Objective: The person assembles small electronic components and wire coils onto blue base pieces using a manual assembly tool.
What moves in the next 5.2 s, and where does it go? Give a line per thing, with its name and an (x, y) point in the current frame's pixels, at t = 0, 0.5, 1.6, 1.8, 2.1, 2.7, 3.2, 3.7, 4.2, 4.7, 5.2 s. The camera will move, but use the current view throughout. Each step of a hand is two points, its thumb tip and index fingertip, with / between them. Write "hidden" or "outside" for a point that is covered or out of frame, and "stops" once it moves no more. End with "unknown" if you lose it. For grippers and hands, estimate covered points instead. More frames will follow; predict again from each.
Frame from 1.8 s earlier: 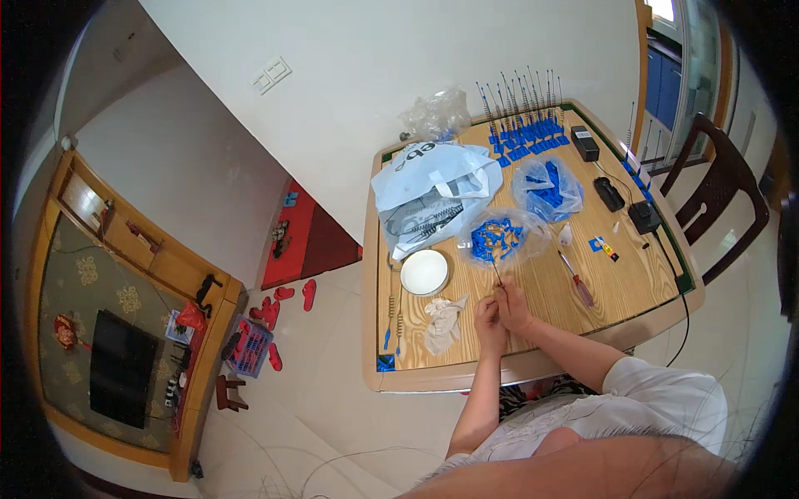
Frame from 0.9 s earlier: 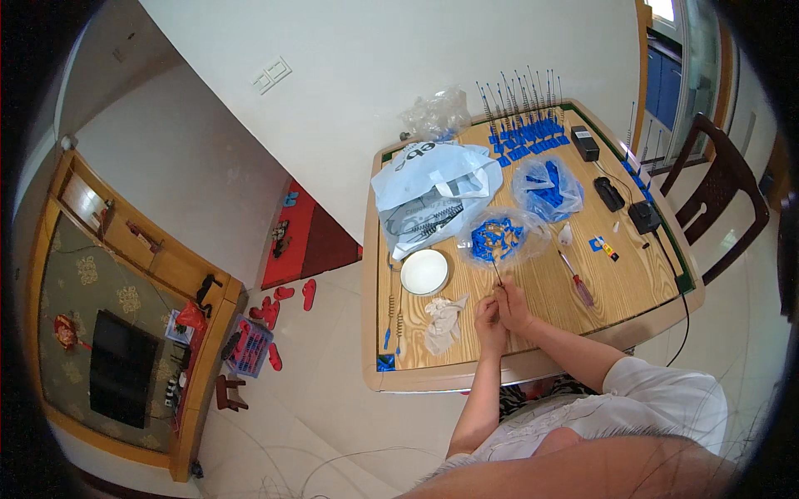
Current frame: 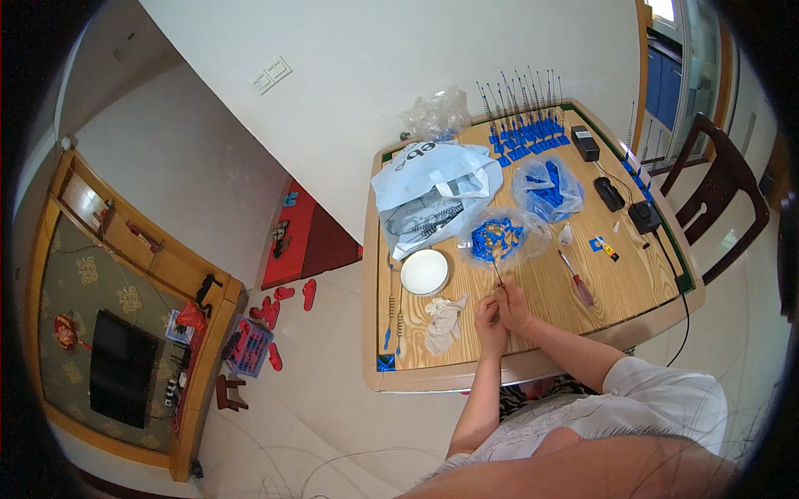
coiled wire antenna with blue base: (498, 274) (500, 274) (501, 274) (501, 274) (502, 274) (501, 274) (500, 275) (501, 273) (503, 268) (472, 239) (471, 231)
left hand: (507, 308)/(504, 300) (507, 309)/(504, 301) (508, 307)/(506, 300) (507, 307)/(505, 300) (507, 308)/(505, 300) (506, 308)/(504, 299) (507, 307)/(504, 300) (508, 307)/(505, 299) (509, 305)/(502, 291) (490, 290)/(490, 286) (487, 285)/(493, 282)
right hand: (499, 289)/(497, 284) (499, 289)/(497, 284) (500, 289)/(497, 284) (499, 288)/(497, 284) (500, 288)/(497, 284) (500, 289)/(497, 282) (499, 289)/(497, 283) (500, 288)/(498, 282) (500, 276)/(496, 274) (465, 224)/(455, 232) (467, 237)/(463, 242)

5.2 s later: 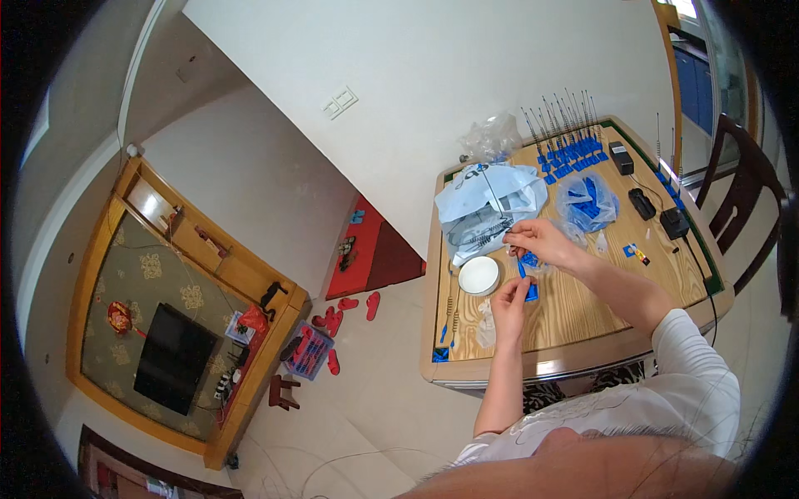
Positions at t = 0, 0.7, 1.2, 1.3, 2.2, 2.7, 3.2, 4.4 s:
coiled wire antenna with blue base: (511, 235) (509, 239) (514, 231) (514, 231) (534, 230) (531, 235) (573, 174) (597, 132)
left hand: (525, 280)/(531, 279) (524, 281)/(528, 280) (528, 280)/(531, 279) (528, 280)/(531, 279) (521, 280)/(516, 277) (526, 286)/(522, 285) (553, 301)/(542, 286) (555, 335)/(555, 321)
right hand: (507, 238)/(505, 244) (518, 259)/(513, 265) (524, 262)/(520, 266) (524, 262)/(520, 266) (525, 269)/(521, 264) (536, 259)/(530, 251) (574, 182)/(573, 179) (606, 141)/(608, 140)

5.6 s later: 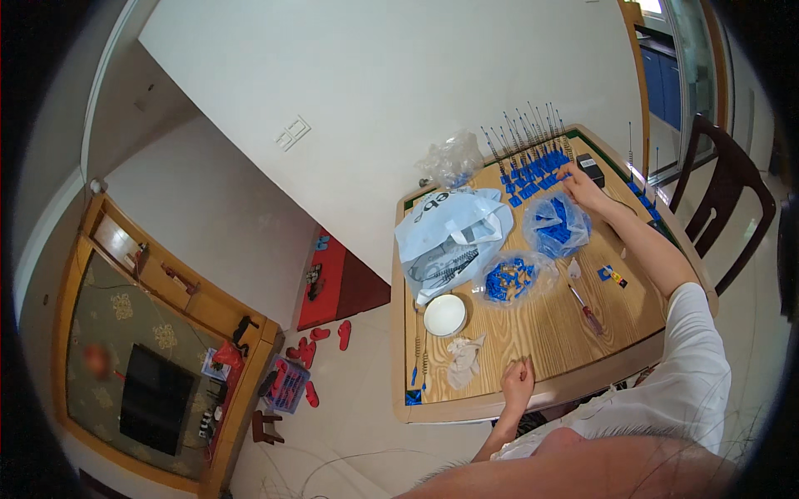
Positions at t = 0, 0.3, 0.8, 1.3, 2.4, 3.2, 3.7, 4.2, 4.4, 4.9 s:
blue square base piece: hidden hidden hidden hidden hidden hidden (547, 263) (555, 310) (525, 327) (508, 339)
red-handled screwdriver: (586, 309) (586, 309) (586, 309) (596, 326) (590, 313) stops
right hand: (566, 177)/(564, 183) (562, 229)/(559, 225) (566, 232)/(566, 221) (548, 325)/(546, 317) (579, 271)/(571, 261) (564, 235)/(557, 227) (550, 268)/(551, 263) (557, 319)/(557, 314) (540, 332)/(537, 326) (519, 353)/(517, 344)

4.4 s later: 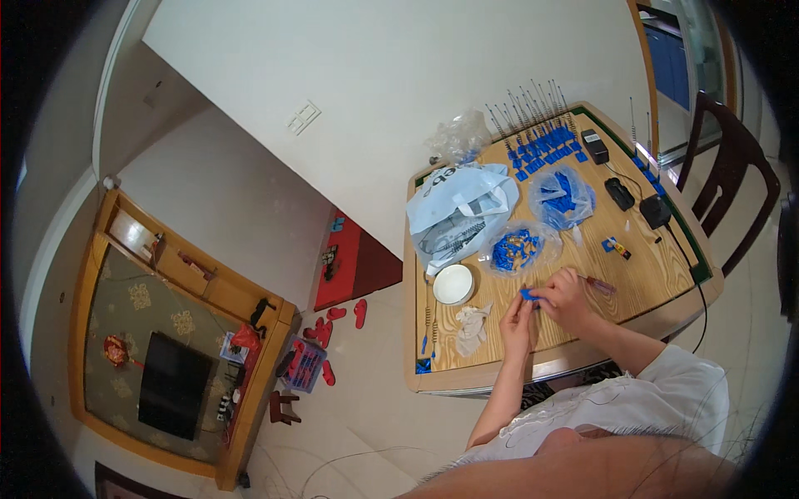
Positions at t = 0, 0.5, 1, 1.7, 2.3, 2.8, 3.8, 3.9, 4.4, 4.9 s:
blue square base piece: (528, 294) (510, 305) (514, 316) (523, 325) (514, 323) (518, 324) stops
small yellow glue tube: (621, 248) (621, 248) (621, 248) (621, 248) (621, 250) (622, 249) (541, 296) (533, 309) (526, 316) (525, 316)
left hand: (528, 303)/(523, 289) (509, 315)/(510, 297) (503, 326)/(517, 312) (511, 334)/(527, 318) (504, 328)/(519, 315) (506, 329)/(519, 317) (500, 337)/(518, 319) (504, 337)/(523, 319) (506, 335)/(524, 322) (506, 335)/(520, 325)
right hand: (542, 300)/(539, 293) (521, 319)/(518, 309) (524, 332)/(514, 304) (533, 339)/(520, 315) (624, 244)/(628, 237) (625, 253)/(629, 245) (560, 297)/(558, 286) (553, 309)/(550, 300) (547, 313)/(543, 305) (547, 313)/(542, 306)

